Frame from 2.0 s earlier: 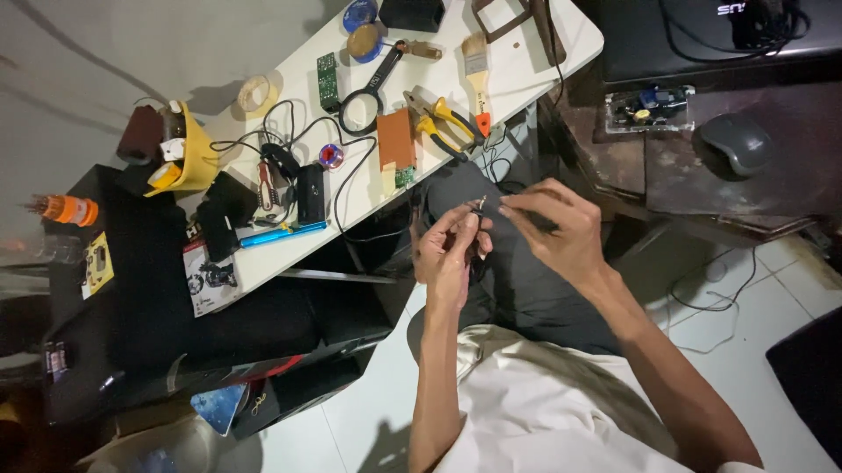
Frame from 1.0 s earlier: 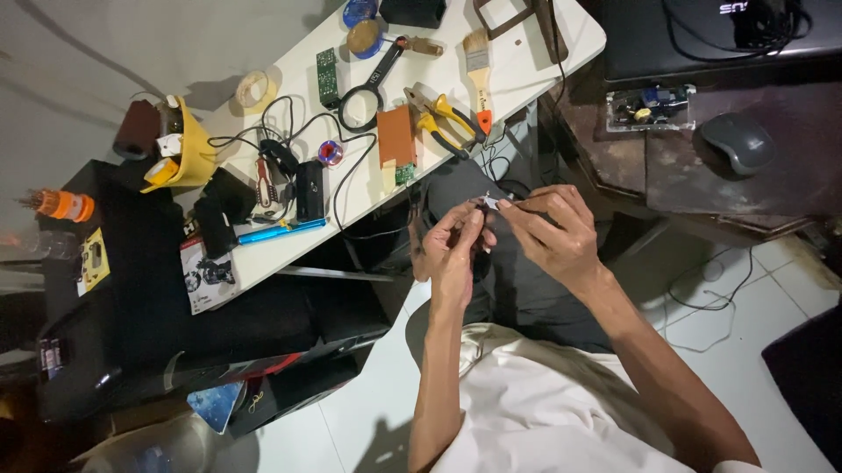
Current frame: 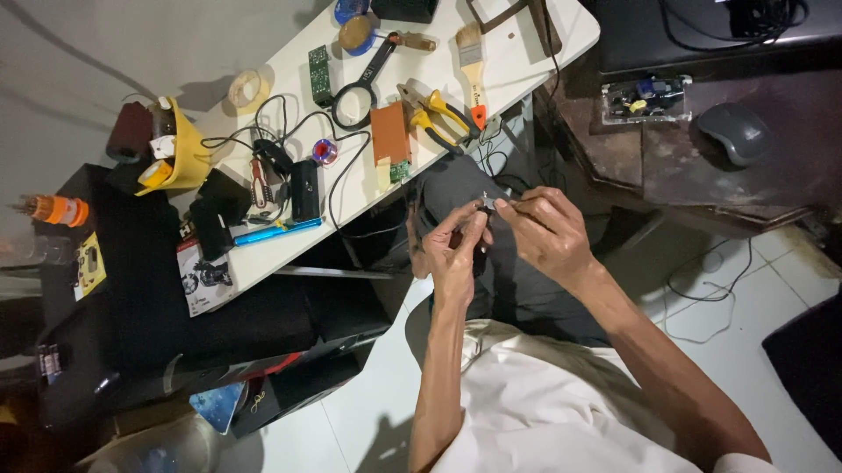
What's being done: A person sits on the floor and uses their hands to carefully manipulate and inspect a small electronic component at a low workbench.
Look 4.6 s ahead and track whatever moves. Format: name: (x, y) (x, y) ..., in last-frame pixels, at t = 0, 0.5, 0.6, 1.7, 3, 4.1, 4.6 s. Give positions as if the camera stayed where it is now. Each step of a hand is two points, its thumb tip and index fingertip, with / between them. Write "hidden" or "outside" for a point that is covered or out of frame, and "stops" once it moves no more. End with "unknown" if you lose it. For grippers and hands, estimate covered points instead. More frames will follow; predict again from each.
small metal cutter blade: (492, 204) (489, 201) (488, 201) (493, 192) (500, 199) (494, 200) (506, 191)
right hand: (513, 203)/(497, 208) (506, 199)/(498, 206) (505, 200)/(496, 205) (509, 195)/(503, 194) (505, 202)/(504, 199) (502, 202)/(504, 204) (513, 188)/(517, 196)

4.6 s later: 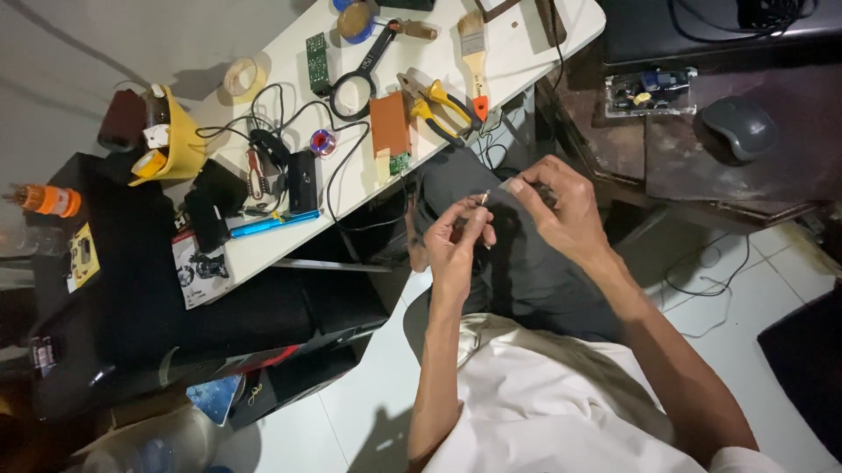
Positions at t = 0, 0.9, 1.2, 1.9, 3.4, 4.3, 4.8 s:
small metal cutter blade: (508, 185) (493, 193) (492, 195) stops
right hand: (514, 182)/(518, 191) (503, 195)/(498, 188) (502, 193)/(497, 191) (503, 199)/(498, 204) (515, 191)/(497, 199) (510, 193)/(498, 203) (513, 193)/(491, 204)

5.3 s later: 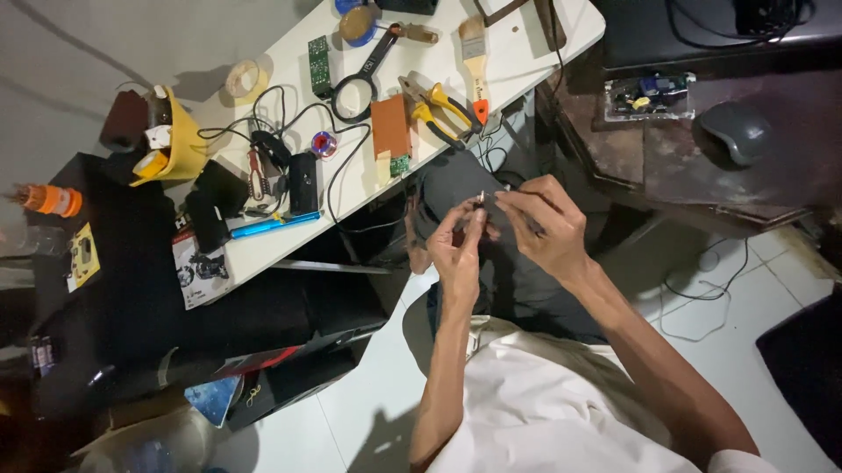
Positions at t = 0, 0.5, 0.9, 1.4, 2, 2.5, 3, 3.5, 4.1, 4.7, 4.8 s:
small metal cutter blade: (497, 196) (487, 200) (488, 199) (487, 200) (487, 200) (486, 200) (485, 201) (482, 202) stops
right hand: (506, 195)/(498, 196) (499, 200)/(495, 206) (501, 201)/(496, 206) (500, 203)/(495, 208) (503, 199)/(490, 205) (501, 202)/(490, 211) (493, 206)/(495, 218) (488, 203)/(488, 213) (488, 209)/(489, 218) (486, 206)/(483, 218) (483, 207)/(481, 220)

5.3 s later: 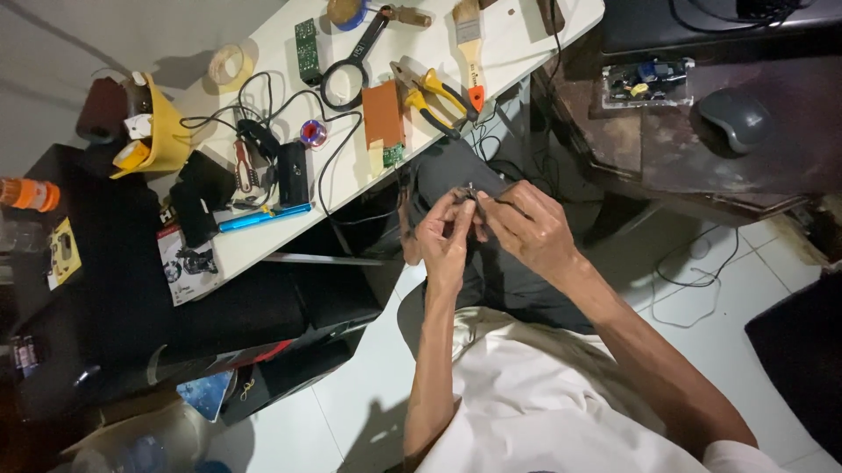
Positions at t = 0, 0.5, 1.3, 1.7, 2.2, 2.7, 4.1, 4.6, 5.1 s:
small black connector with metal pins: (470, 194) (469, 195) (481, 200) (488, 201) (488, 200) (488, 199) (478, 197) (480, 202) (480, 194)
small metal cutter blade: (476, 194) (484, 192) (490, 176) (490, 185) (486, 185) stops
left hand: (476, 204)/(474, 192) (471, 205)/(471, 195) (483, 208)/(480, 197) (489, 207)/(482, 196) (493, 212)/(481, 196) (493, 208)/(481, 192) (487, 207)/(478, 198) stops
right hand: (483, 197)/(483, 206) (494, 192)/(488, 193) (494, 189)/(501, 173) (494, 195)/(497, 196) (496, 190)/(491, 197) (496, 188)/(492, 188) (495, 197)/(498, 204) (497, 194)/(491, 203) (500, 190)/(487, 194)

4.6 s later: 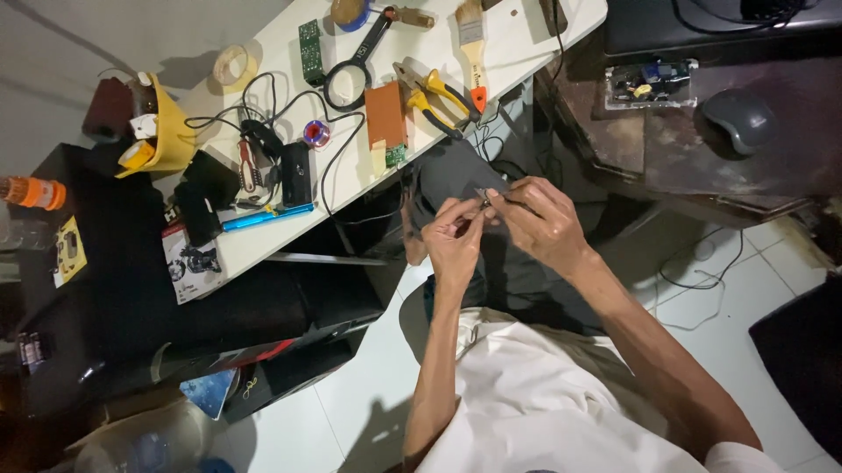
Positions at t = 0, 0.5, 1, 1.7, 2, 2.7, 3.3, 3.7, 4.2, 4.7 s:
right hand: (501, 196)/(495, 205) (504, 192)/(491, 196) (501, 192)/(495, 197) (508, 195)/(499, 199) (508, 193)/(501, 199) (501, 194)/(498, 203) (511, 191)/(500, 201) (510, 187)/(500, 189) (508, 193)/(498, 199) (512, 185)/(503, 189)

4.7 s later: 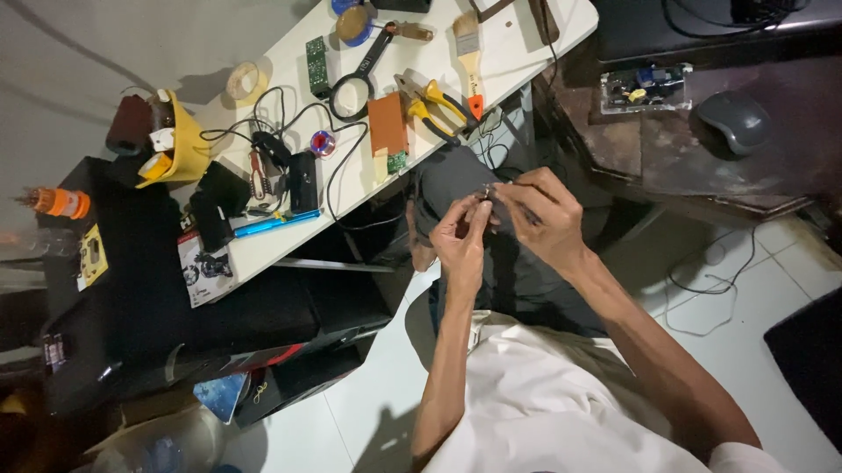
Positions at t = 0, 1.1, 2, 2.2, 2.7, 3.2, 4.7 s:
right hand: (506, 186)/(497, 190) (498, 191)/(493, 197) (493, 194)/(493, 203) (493, 192)/(491, 203) (501, 184)/(503, 195) (502, 186)/(496, 172) (502, 191)/(507, 188)

